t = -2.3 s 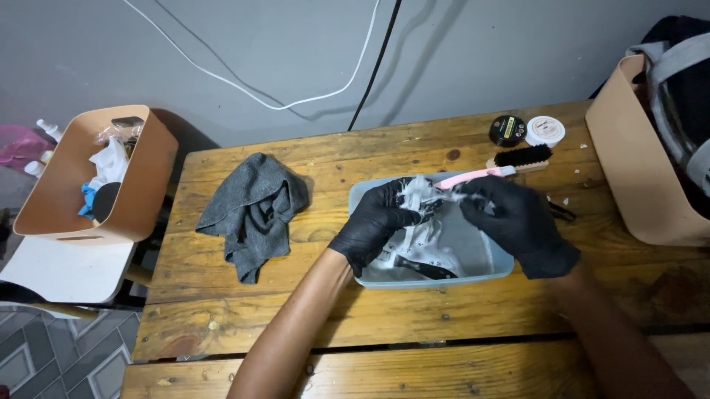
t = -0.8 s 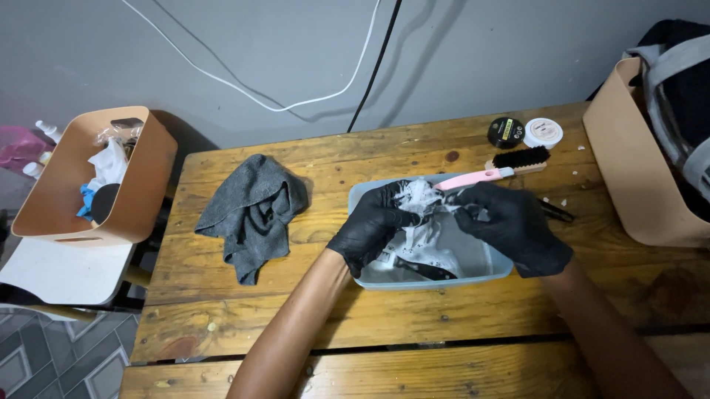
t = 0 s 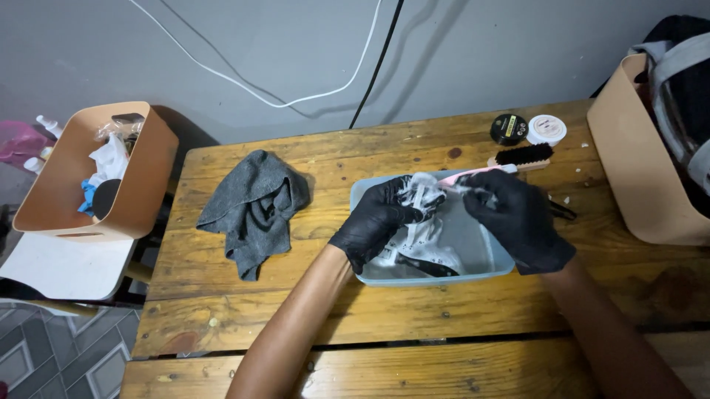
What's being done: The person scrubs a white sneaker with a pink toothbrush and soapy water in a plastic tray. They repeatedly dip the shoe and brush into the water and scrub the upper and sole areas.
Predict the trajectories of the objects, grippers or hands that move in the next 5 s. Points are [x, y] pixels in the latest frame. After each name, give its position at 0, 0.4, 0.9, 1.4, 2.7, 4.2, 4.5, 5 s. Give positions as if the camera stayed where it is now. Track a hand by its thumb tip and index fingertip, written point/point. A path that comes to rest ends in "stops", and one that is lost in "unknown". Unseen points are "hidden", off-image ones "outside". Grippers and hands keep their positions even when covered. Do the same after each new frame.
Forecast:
bunch of soapy white shoelaces: [422, 195] [421, 196] [421, 196] [420, 194] [420, 197] [413, 184] [413, 183] [420, 199]
small dark toothbrush: [463, 190] [461, 192] [461, 191] [460, 199] [459, 197] hidden [463, 235] [451, 222]
left hand: [433, 219]/[432, 183] [433, 220]/[434, 180] [432, 220]/[432, 183] [431, 221]/[432, 183] [429, 222]/[429, 182] [412, 203]/[419, 169] [422, 199]/[421, 169] [420, 222]/[433, 195]
right hand: [464, 195]/[467, 181] [463, 198]/[463, 185] [465, 195]/[467, 183] [461, 208]/[463, 192] [460, 204]/[462, 189] [441, 226]/[429, 220] [470, 243]/[461, 231] [460, 237]/[450, 223]

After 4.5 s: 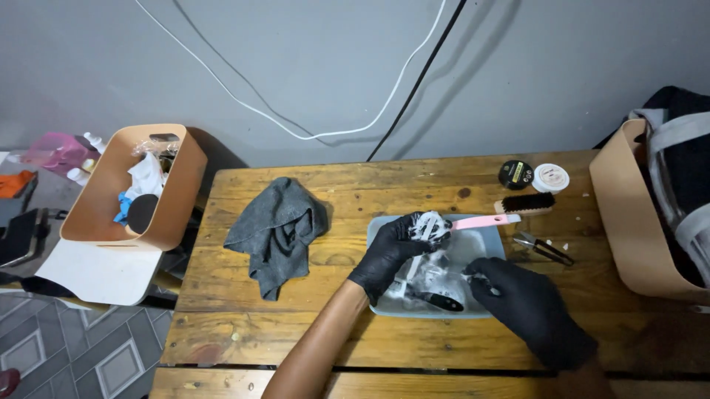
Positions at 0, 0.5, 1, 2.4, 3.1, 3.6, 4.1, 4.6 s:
bunch of soapy white shoelaces: [428, 229] [434, 247] stops
small dark toothbrush: [470, 277] [460, 266] [467, 263] [461, 254] [464, 255] [459, 261] [459, 261] [464, 256]
left hand: [435, 246]/[436, 216] [433, 267]/[447, 244] [435, 267]/[442, 236] [437, 261]/[437, 233] [438, 262]/[437, 235] stops
right hand: [476, 285]/[469, 273] [468, 280]/[459, 266] [469, 269]/[466, 261] [465, 259]/[466, 255] [461, 263]/[464, 253] [461, 267]/[462, 261] [464, 268]/[464, 268] [466, 263]/[468, 262]

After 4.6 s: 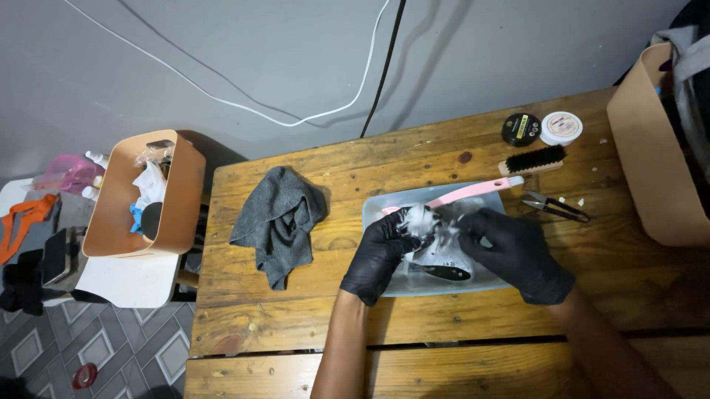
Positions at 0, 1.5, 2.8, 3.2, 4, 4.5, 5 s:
right hand: [459, 236]/[461, 235] [462, 223]/[461, 213] [456, 242]/[451, 231] [463, 230]/[458, 227] [456, 247]/[453, 242] [458, 243]/[454, 234] [457, 242]/[454, 235]

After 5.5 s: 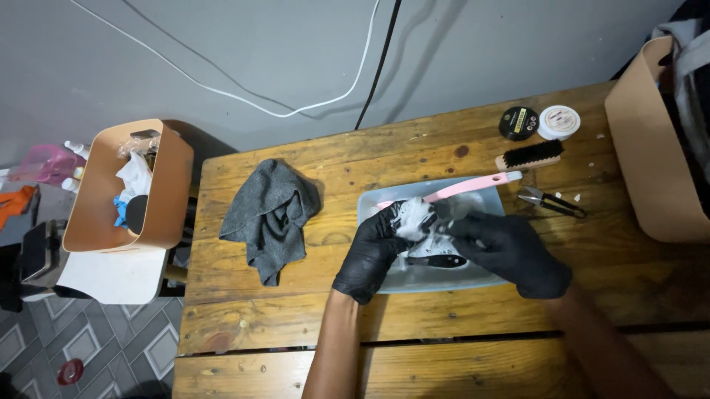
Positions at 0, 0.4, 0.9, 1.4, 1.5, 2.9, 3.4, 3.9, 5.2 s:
small dark toothbrush: [449, 236] [455, 220] [453, 219] [454, 221] [450, 235] [459, 234] [477, 216] [453, 236] [453, 225]
left hand: [423, 241]/[421, 202] [424, 240]/[420, 203] [421, 239]/[418, 204] [426, 238]/[420, 198] [424, 239]/[420, 200] [417, 233]/[410, 196] [407, 230]/[404, 206] [423, 246]/[423, 214] [420, 242]/[421, 207]
right hand: [452, 245]/[449, 232] [463, 226]/[460, 219] [463, 227]/[458, 217] [458, 229]/[458, 217] [456, 234]/[454, 225] [462, 244]/[462, 225] [477, 224]/[482, 205] [458, 239]/[462, 235] [454, 233]/[464, 231]

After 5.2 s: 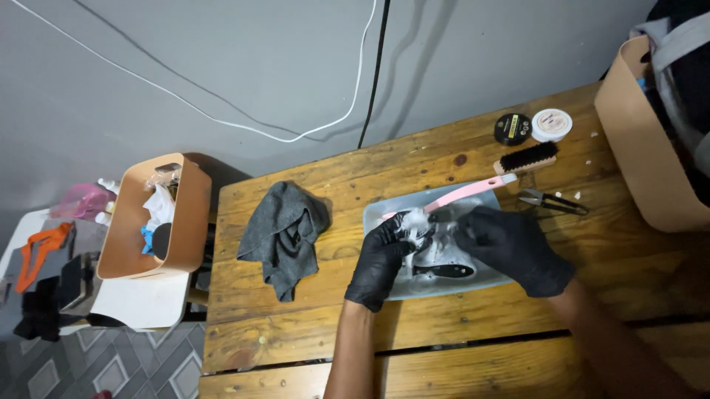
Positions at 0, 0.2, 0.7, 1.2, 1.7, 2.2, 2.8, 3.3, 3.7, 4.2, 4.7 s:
left hand: [423, 245]/[421, 213] [422, 245]/[421, 212] [420, 243]/[415, 208] [419, 241]/[414, 205] [418, 241]/[414, 205] [418, 246]/[413, 207] [417, 247]/[414, 209] [417, 247]/[412, 209] [417, 247]/[414, 208] [417, 245]/[413, 208] [418, 242]/[410, 202]
right hand: [455, 236]/[466, 232] [455, 229]/[460, 226] [456, 230]/[459, 227] [458, 226]/[460, 225] [459, 233]/[464, 232] [451, 243]/[453, 241] [458, 226]/[460, 229] [459, 227]/[463, 227] [454, 239]/[455, 236] [453, 236]/[455, 226] [454, 225]/[456, 224]

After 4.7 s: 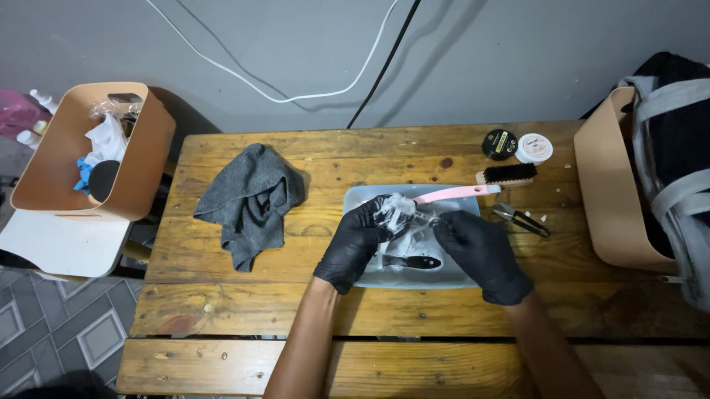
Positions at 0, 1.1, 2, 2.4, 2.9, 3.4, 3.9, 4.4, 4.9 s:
small dark toothbrush: [432, 218] [414, 235] [429, 234] [440, 219] [437, 219] [432, 227] [432, 235] [434, 233] [436, 229]
left hand: [402, 234]/[401, 193] [393, 225]/[388, 187] [401, 235]/[402, 195] [397, 235]/[399, 193] stops
right hand: [436, 225]/[438, 224] [420, 245]/[420, 238] [435, 245]/[430, 228] [441, 227]/[441, 210] [437, 226]/[439, 211] [435, 237]/[434, 222] [433, 241]/[430, 228] [435, 241]/[433, 230] [441, 236]/[440, 224]

